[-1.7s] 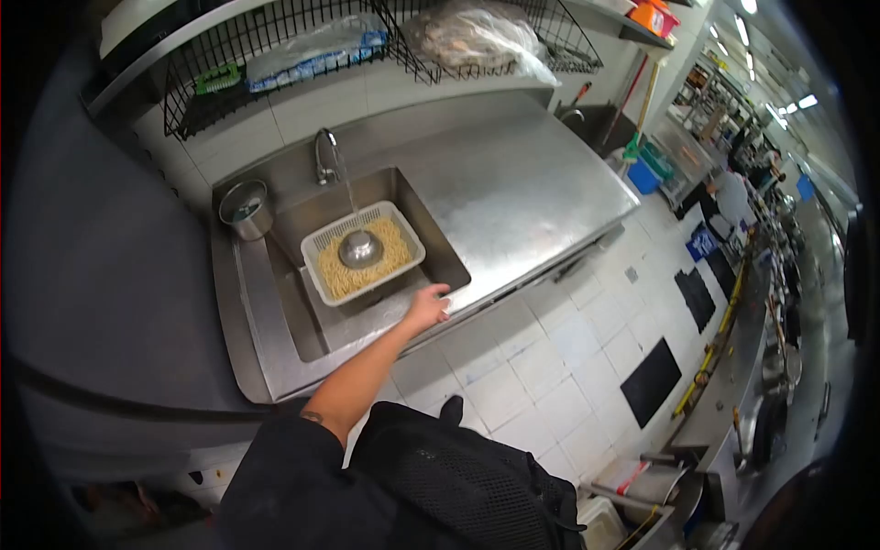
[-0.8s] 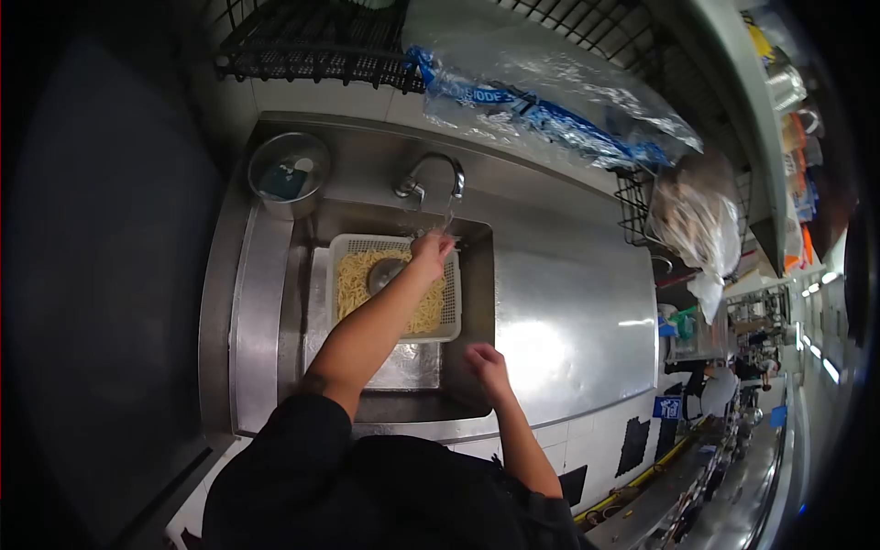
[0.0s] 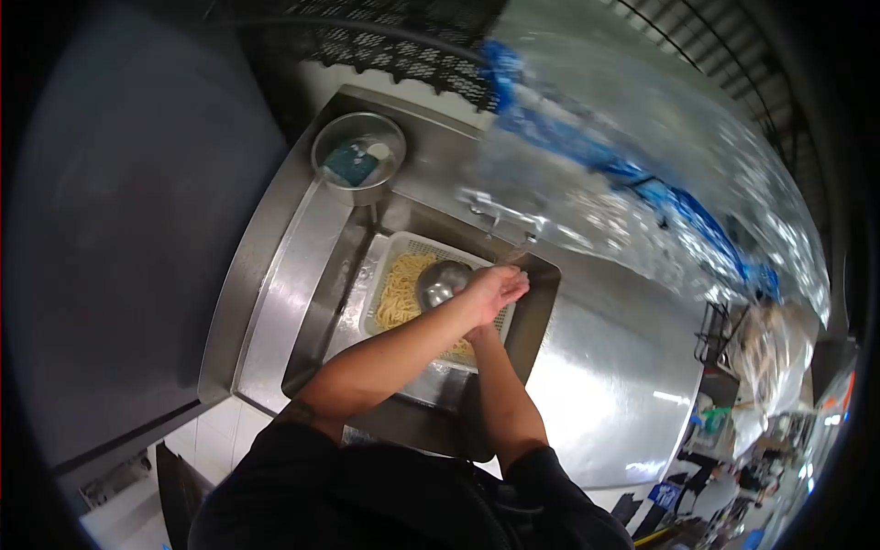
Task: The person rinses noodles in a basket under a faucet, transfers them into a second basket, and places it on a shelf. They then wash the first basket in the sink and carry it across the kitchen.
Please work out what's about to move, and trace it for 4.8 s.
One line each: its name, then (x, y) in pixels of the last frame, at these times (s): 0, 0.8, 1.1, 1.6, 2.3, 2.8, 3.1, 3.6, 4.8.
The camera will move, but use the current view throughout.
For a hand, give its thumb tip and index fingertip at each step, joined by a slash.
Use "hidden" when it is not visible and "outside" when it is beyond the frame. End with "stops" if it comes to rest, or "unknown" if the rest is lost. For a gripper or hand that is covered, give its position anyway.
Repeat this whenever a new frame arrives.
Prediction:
small steel bowl: (444, 286) (480, 333) (598, 336) (605, 331) stops
yellow noodles: (417, 301) (417, 301) (417, 301) (429, 295) (419, 300) (435, 302) (428, 304) (423, 298) (430, 306)
left hand: (514, 264)/(518, 266) (547, 239)/(534, 250) (472, 250)/(469, 253) (374, 301)/(361, 284) (377, 304)/(372, 293) (419, 303)/(399, 282) (441, 297)/(409, 277) (451, 292)/(456, 291) (417, 305)/(443, 307)
right hand: (466, 284)/(466, 275) (517, 336)/(509, 333) (584, 349)/(585, 351) (426, 327)/(428, 288) (450, 305)/(441, 291) (462, 297)/(468, 285) (440, 285)/(454, 277) (450, 292)/(443, 279) (431, 299)/(437, 285)

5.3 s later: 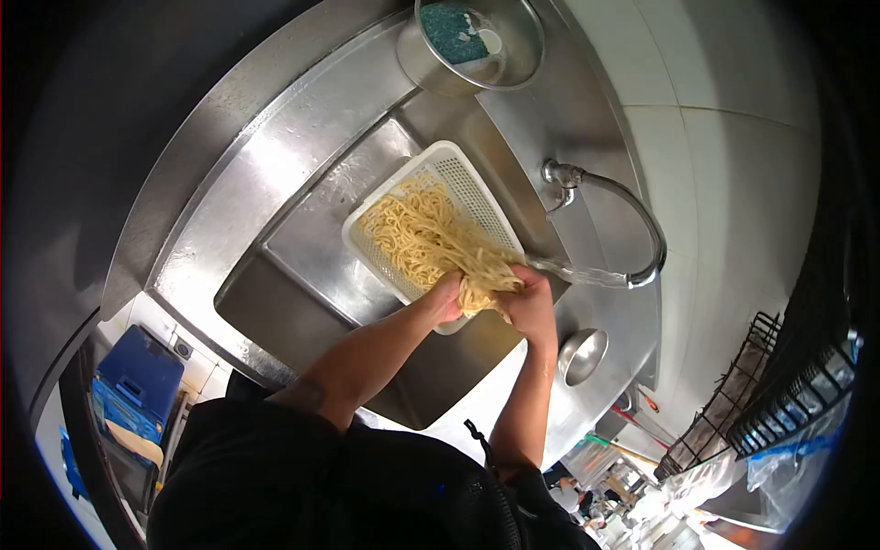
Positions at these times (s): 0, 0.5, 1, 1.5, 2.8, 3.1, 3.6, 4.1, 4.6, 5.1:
yellow noodles: (437, 245) (429, 236) (435, 225) (444, 234) (435, 235) (450, 248) (480, 278) (429, 236) (438, 256) (425, 248)
left hand: (478, 261)/(494, 262) (475, 251)/(482, 250) (436, 248)/(426, 216) (478, 261)/(468, 246) (439, 208)/(427, 186) (447, 219)/(436, 212) (477, 246)/(479, 231) (435, 192)/(433, 172) (452, 213)/(446, 224) (424, 237)/(421, 218)
right hand: (497, 289)/(493, 270) (490, 280)/(486, 266) (458, 252)/(469, 240) (483, 261)/(488, 248) (463, 250)/(469, 251) (453, 238)/(454, 226) (491, 270)/(501, 266) (476, 240)/(479, 241) (442, 226)/(447, 219) (424, 251)/(443, 235)

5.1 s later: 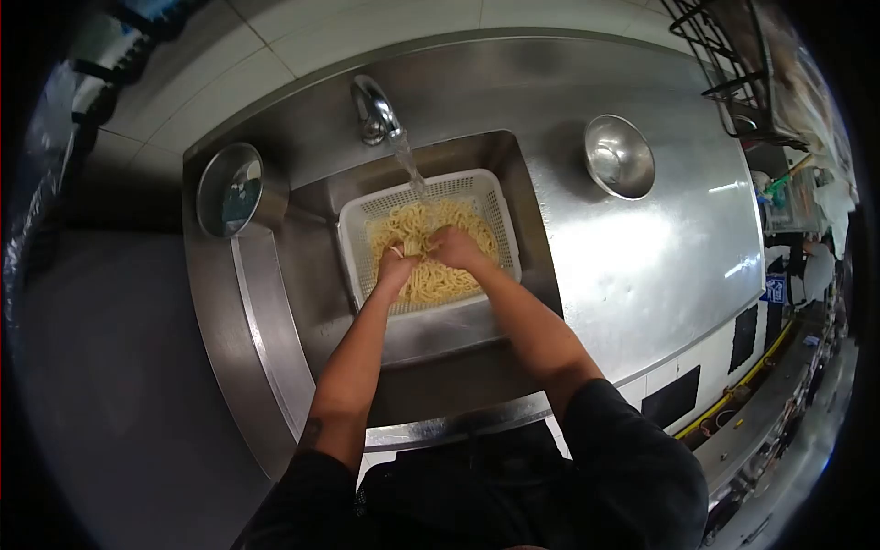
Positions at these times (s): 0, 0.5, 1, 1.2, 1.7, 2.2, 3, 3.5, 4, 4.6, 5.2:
left hand: (418, 247)/(409, 239) (428, 235)/(420, 232) (402, 238)/(388, 228) (407, 216)/(394, 216) (420, 266)/(419, 263) (433, 235)/(429, 232) (413, 231)/(391, 233) (412, 220)/(425, 215) (382, 221)/(384, 217) (397, 210)/(415, 206) (427, 263)/(396, 258)
right hand: (428, 254)/(430, 227) (436, 244)/(438, 221) (443, 202)/(458, 190) (422, 215)/(438, 191) (446, 272)/(435, 254) (432, 245)/(432, 217) (441, 221)/(454, 203) (424, 229)/(414, 207) (418, 210)/(421, 196) (408, 234)/(403, 214) (448, 266)/(468, 229)

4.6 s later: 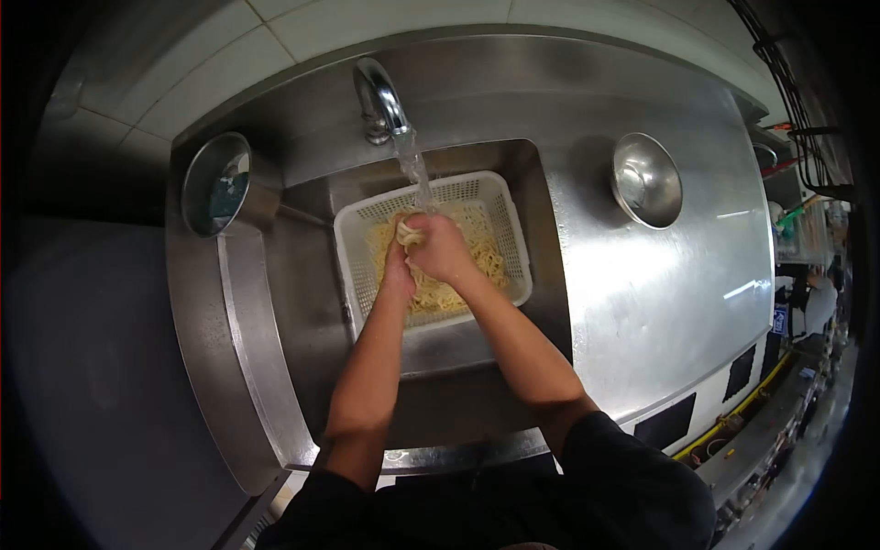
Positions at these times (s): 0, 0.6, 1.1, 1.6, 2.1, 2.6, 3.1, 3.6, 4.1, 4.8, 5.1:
left hand: (399, 218)/(420, 215) (428, 278)/(394, 269) (435, 254)/(443, 253) (402, 221)/(406, 223) (423, 256)/(416, 226) (430, 249)/(435, 234) (400, 262)/(391, 242) (375, 292)/(377, 279) (392, 299)/(390, 283) (396, 263)/(385, 248) (386, 247)/(377, 236)
right hand: (410, 248)/(405, 225) (450, 283)/(475, 244) (454, 260)/(454, 243) (449, 220)/(452, 200) (451, 269)/(457, 220) (453, 247)/(453, 230) (432, 232)/(410, 211) (437, 278)/(426, 240) (431, 279)/(413, 256) (430, 224)/(413, 208) (414, 246)/(403, 220)

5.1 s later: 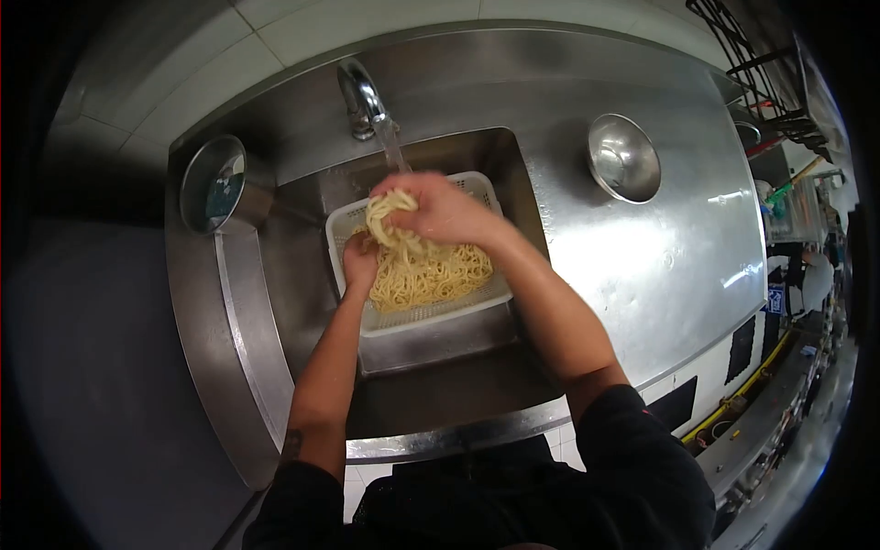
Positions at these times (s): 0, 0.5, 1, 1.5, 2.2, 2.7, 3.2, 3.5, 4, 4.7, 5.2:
white plastic basket: (419, 253) (419, 253) (419, 253) (419, 253) (419, 253) (420, 275) (412, 270) (411, 266) (429, 273) (420, 238) (420, 238)
yellow noodles: (424, 257) (423, 253) (421, 259) (423, 260) (429, 262) (420, 276) (409, 272) (409, 266) (422, 272) (429, 283) (430, 276)
left hand: (376, 239)/(367, 230) (424, 241)/(388, 220) (400, 242)/(400, 229) (406, 246)/(380, 219) (417, 224)/(423, 209) (355, 242)/(351, 246) (420, 327)/(434, 333) (403, 314)/(406, 322) (360, 296)/(347, 288) (417, 246)/(412, 248) (428, 323)/(426, 299)
right hand: (399, 227)/(388, 204) (416, 232)/(432, 207) (405, 229)/(408, 207) (412, 226)/(431, 204) (448, 291)/(454, 280) (463, 297)/(466, 286) (405, 213)/(395, 201) (421, 220)/(427, 203) (421, 254)/(429, 229) (403, 244)/(414, 227) (457, 327)/(445, 306)

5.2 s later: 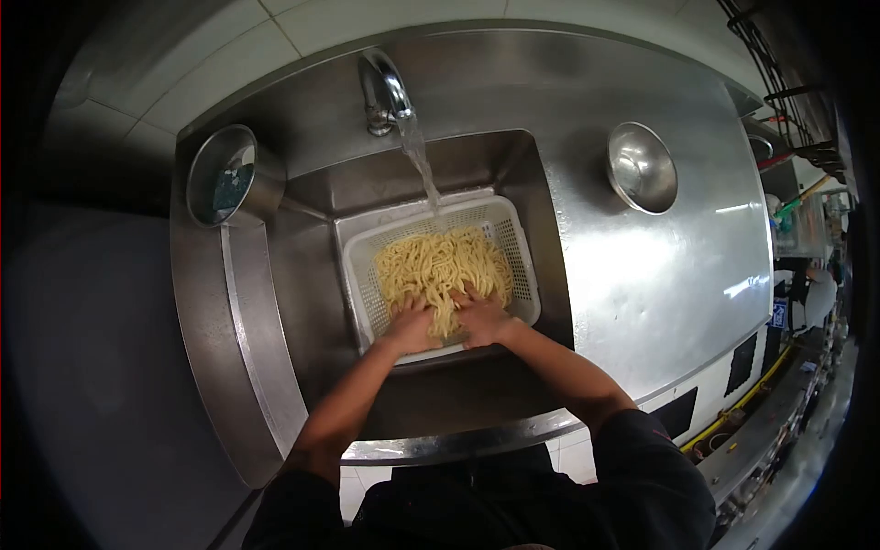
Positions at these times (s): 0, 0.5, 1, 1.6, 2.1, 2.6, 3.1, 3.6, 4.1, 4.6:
yellow noodles: (441, 278) (434, 243) (431, 240) (433, 245) (431, 240) (435, 240) (431, 242) (434, 250) (431, 244) (427, 242)
left hand: (437, 326)/(436, 301) (418, 271)/(417, 251) (429, 232)/(422, 205) (432, 231)/(422, 214) (427, 220)/(422, 204) (431, 218)/(415, 210) (412, 215)/(401, 215) (435, 216)/(423, 194) (445, 260)/(423, 236) (423, 241)/(418, 225)
right hand: (466, 331)/(455, 309) (452, 258)/(439, 249) (442, 229)/(431, 213) (419, 225)/(420, 206) (441, 231)/(432, 218) (424, 216)/(449, 202) (447, 232)/(451, 221) (413, 213)/(418, 204) (443, 238)/(461, 217) (427, 236)/(426, 204)

